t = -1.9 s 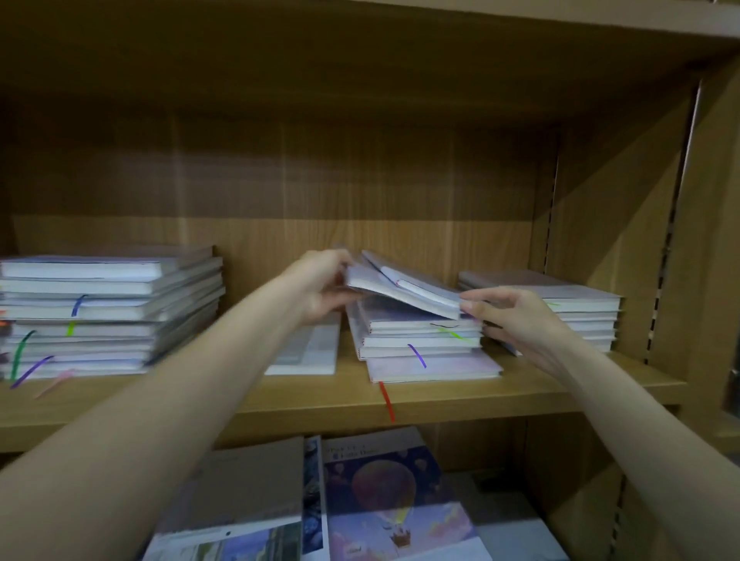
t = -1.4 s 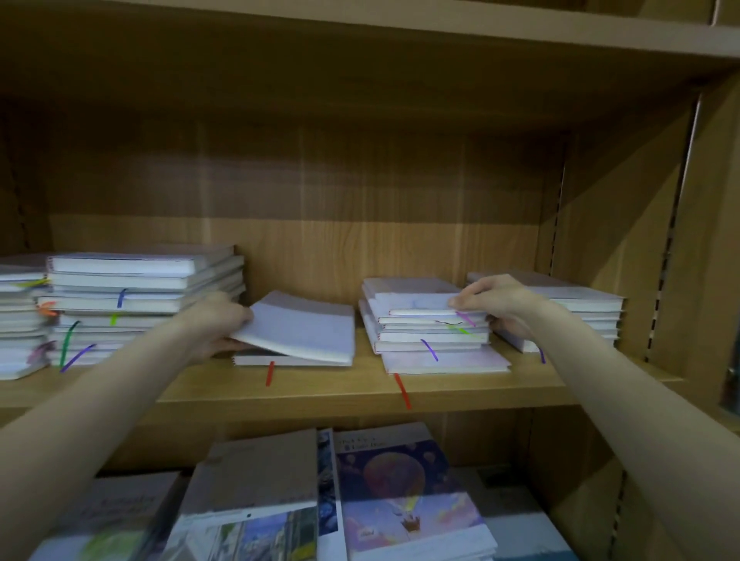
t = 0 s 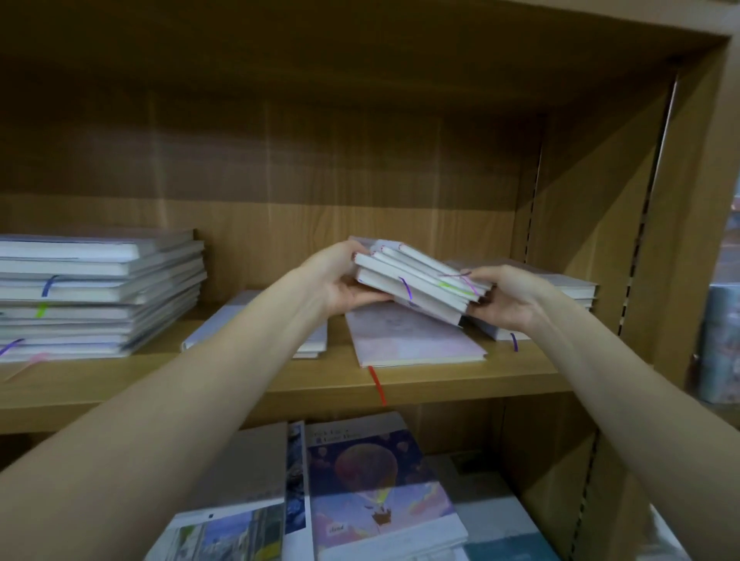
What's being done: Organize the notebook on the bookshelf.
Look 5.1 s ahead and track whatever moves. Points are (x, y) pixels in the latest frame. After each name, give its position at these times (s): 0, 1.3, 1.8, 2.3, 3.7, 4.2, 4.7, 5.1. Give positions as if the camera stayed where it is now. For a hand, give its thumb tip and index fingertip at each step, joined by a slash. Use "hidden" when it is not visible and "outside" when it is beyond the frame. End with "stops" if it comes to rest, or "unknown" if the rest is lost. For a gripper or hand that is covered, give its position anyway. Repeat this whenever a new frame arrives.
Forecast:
white ring-bound notebook: (237, 322) (237, 322) (246, 345) (252, 342) (252, 339) (259, 339) (260, 335) (258, 341)
white notebook with lavender bands: (409, 298) (264, 336) (265, 335) (267, 331) stops
gray notebook with purple ribbon: (412, 285) (260, 300) (267, 300) stops
gray notebook with red ribbon: (303, 354) (303, 354) (292, 351) (287, 347) (281, 346) (281, 346) (262, 345) (237, 341)
bunch of thin pale notebooks with green and pink ribbons: (423, 267) (384, 314) stops
left hand: (372, 262)/(387, 262) (198, 285)/(229, 301) (224, 351)/(231, 304) (221, 351)/(223, 290) (210, 301)/(222, 302) (198, 312)/(214, 316) (227, 342)/(213, 296) (219, 311)/(224, 310)
right hand: (456, 278)/(452, 273) (283, 329)/(290, 292) (304, 341)/(304, 287) (307, 344)/(309, 284) (303, 344)/(316, 289) (308, 341)/(320, 288) (310, 328)/(316, 284) (305, 345)/(310, 289)

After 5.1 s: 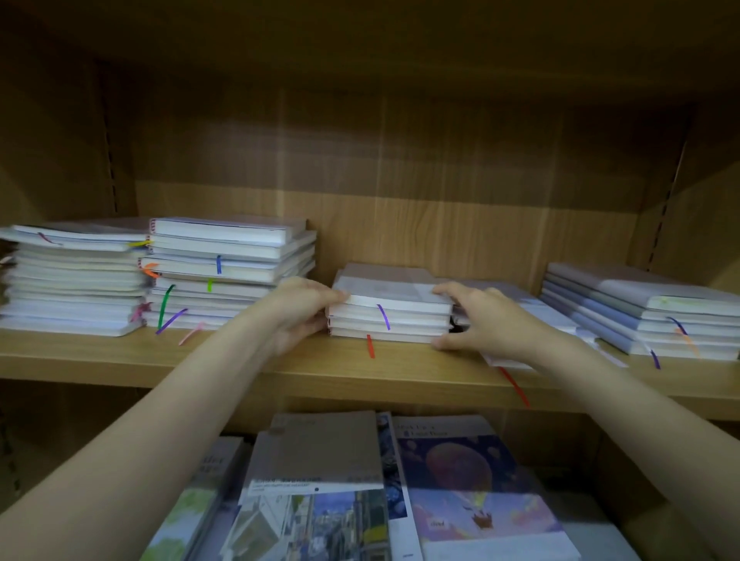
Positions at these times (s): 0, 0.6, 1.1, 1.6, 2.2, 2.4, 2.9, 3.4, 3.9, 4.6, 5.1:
white ring-bound notebook: (388, 330) (410, 308) (344, 183) (295, 208) (274, 194) (294, 212) (294, 201) (401, 334) (411, 344) stops
white notebook with lavender bands: (388, 319) (414, 294) (348, 166) (293, 191) (270, 174) (291, 193) (293, 178) (408, 304) (402, 314) stops
gray notebook with purple ribbon: (391, 289) (424, 269) (436, 248) (391, 304) (406, 290) (401, 328) (441, 244) (595, 224) (609, 273) (599, 270) (628, 270)
gray notebook with red ribbon: (387, 338) (387, 338) (387, 338) (387, 338) (401, 307) (403, 384) (437, 272) (635, 239) (674, 296) (653, 290) (642, 286)
bunch of thin pale notebooks with green and pink ribbons: (530, 308) (530, 308) (530, 308) (530, 308) (530, 308) (530, 308) (530, 308) (530, 308) (530, 308) (530, 308) (573, 309)
left hand: (350, 298)/(348, 297) (381, 269)/(380, 277) (306, 136)/(303, 135) (247, 173)/(246, 172) (216, 161)/(222, 168) (240, 180)/(241, 181) (229, 161)/(238, 168) (368, 293)/(361, 296) (653, 314)/(608, 264) (624, 299)/(593, 259) (463, 318)/(469, 310)
right hand: (426, 338)/(427, 284) (462, 282)/(465, 285) (479, 271)/(475, 263) (404, 339)/(411, 280) (415, 298)/(419, 285) (439, 371)/(415, 336) (454, 265)/(477, 253) (680, 236)/(661, 224) (712, 302)/(693, 262) (680, 299)/(665, 250) (560, 369)/(541, 306)

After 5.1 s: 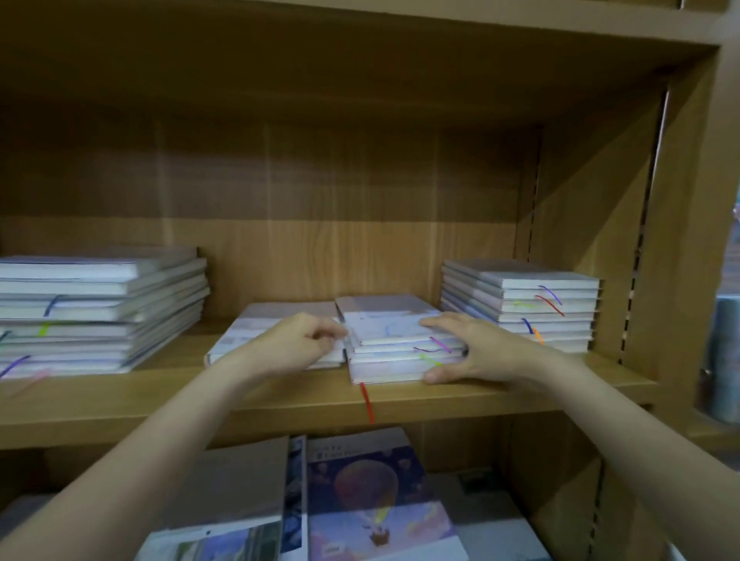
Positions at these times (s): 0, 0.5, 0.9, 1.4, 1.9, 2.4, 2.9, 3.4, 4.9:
bunch of thin pale notebooks with green and pink ribbons: (393, 324) (373, 320) (414, 330) stops
pink notebook with red ribbon: (399, 372) (378, 362) (416, 360) stops
thick purple notebook: (92, 261) (92, 261) (92, 261) (83, 260) (264, 256) (277, 326) stops
gray notebook with yellow ribbon: (75, 287) (75, 287) (75, 287) (75, 287) (75, 287) (75, 287) (190, 251) (288, 308) (527, 269)
left hand: (335, 337)/(347, 328) (317, 358)/(327, 325) (112, 293)/(142, 272) outside (73, 287)/(110, 255) (8, 329)/(28, 265) (97, 316)/(118, 270) (211, 350)/(227, 323) (148, 272)/(171, 243)
right hand: (419, 379)/(415, 318) (365, 365)/(364, 315) (260, 276)/(259, 258) (116, 251)/(138, 274) (303, 252)/(313, 257) (180, 242)/(219, 247) (232, 255)/(230, 255) (320, 312)/(323, 313) (229, 266)/(235, 252)

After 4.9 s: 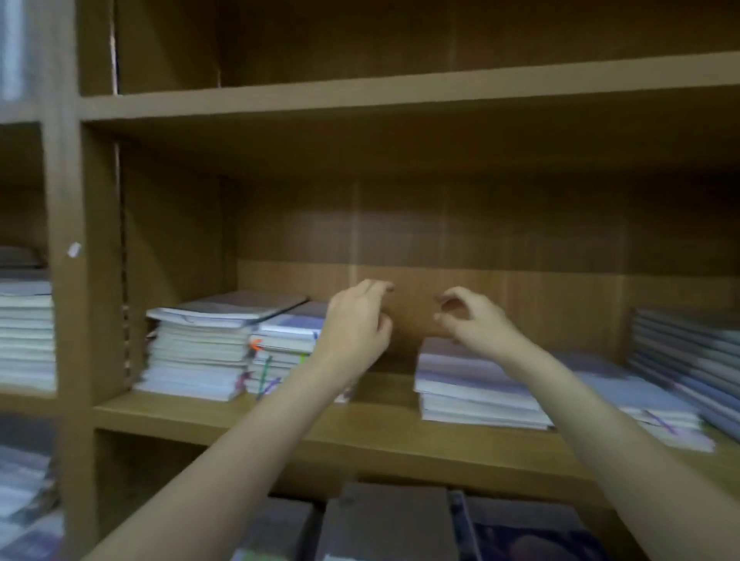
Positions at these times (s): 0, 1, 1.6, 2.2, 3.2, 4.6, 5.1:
thin lavender notebook with blue ribbon: (298, 323) (324, 322) (490, 283) (592, 373) stops
white notebook with orange ribbon: (286, 342) (286, 340) (425, 311) (535, 314) outside (477, 364) (473, 360)
left hand: (379, 317)/(389, 292) (277, 333)/(278, 314) (401, 292)/(408, 286) (482, 297)/(486, 301) (708, 290)/(700, 309) (408, 348)/(419, 361) (388, 367)/(400, 350)
right hand: (434, 314)/(433, 300) (372, 333)/(375, 330) (540, 298)/(545, 293) (627, 340)/(644, 303) outside (478, 406)/(478, 358) (482, 401)/(483, 329)

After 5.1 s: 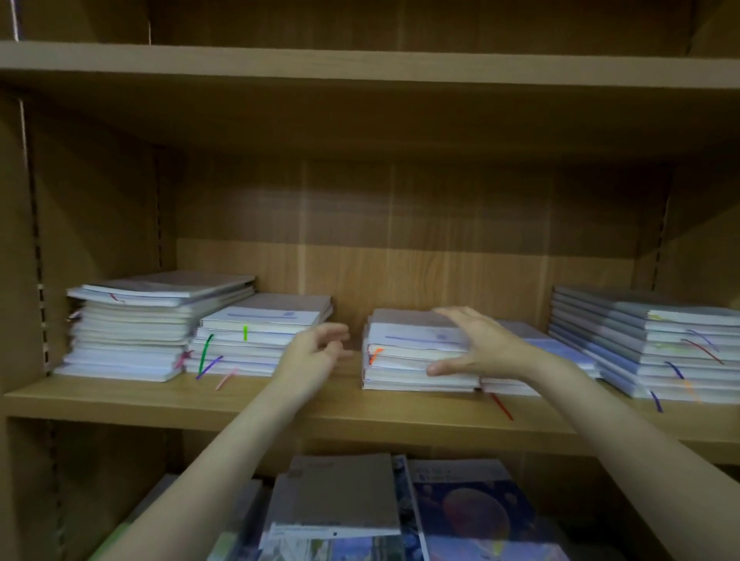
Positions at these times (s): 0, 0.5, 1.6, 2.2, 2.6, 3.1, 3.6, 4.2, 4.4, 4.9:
thin beige notebook with clear cover: (171, 283) (171, 283) (171, 283) (189, 281) (265, 245) (367, 277) (550, 268) (658, 294) (658, 294) (629, 286)
thin blue notebook with red ribbon: (127, 298) (127, 298) (127, 298) (127, 298) (171, 285) (273, 281) (285, 307) stops
left hand: (335, 343)/(347, 326) (181, 337)/(199, 308) (131, 317)/(137, 278) (126, 295)/(132, 269) (137, 309)/(158, 285) (244, 286)/(251, 286) (498, 305)/(460, 271) (652, 339)/(616, 290) (651, 342)/(614, 289) (539, 321)/(550, 292)
right hand: (421, 370)/(426, 305) (290, 325)/(311, 309) (256, 328)/(295, 315) (215, 284)/(229, 278) (287, 258)/(302, 222) (384, 273)/(407, 267) (614, 258)/(611, 260) outside/(723, 300) (730, 318)/(710, 294) (647, 303)/(628, 290)

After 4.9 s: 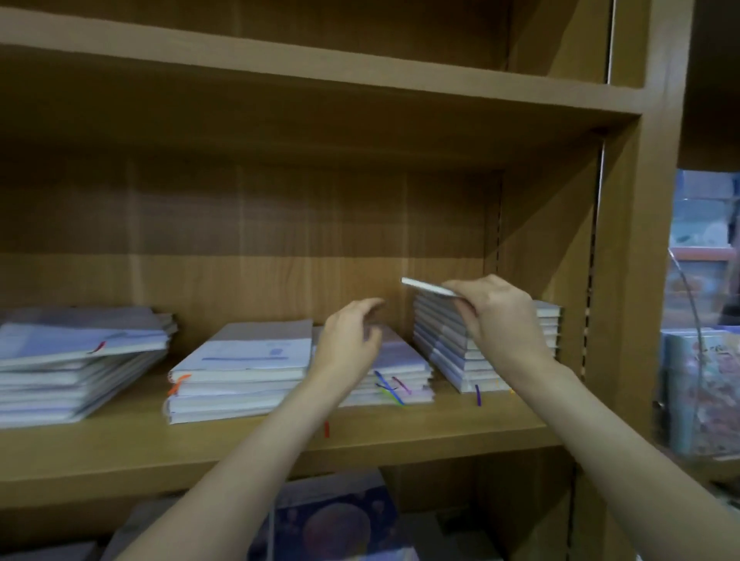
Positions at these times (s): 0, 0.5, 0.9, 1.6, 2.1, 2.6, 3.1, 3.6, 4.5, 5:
thin beige notebook with clear cover: (442, 288) (357, 343) (363, 341) (365, 334) (373, 322) (368, 333) (369, 339) (400, 340) (400, 340) hidden
thin blue notebook with red ribbon: (81, 331) (81, 331) (81, 331) (81, 331) (81, 331) (81, 331) (81, 331) (81, 331) (66, 322) (70, 331)
left hand: (368, 328)/(382, 297) (300, 348)/(317, 346) (319, 360)/(322, 349) (327, 368)/(327, 332) (303, 346)/(317, 330) (203, 348)/(218, 344) (166, 354)/(189, 351) outside outside outside
right hand: (457, 303)/(443, 291) (367, 377)/(369, 341) (386, 360)/(404, 344) (401, 328)/(401, 314) (396, 336)/(399, 325) (393, 343)/(417, 322) (321, 374)/(317, 347) (147, 325)/(153, 312) (100, 331)/(108, 329) (92, 327)/(129, 322)

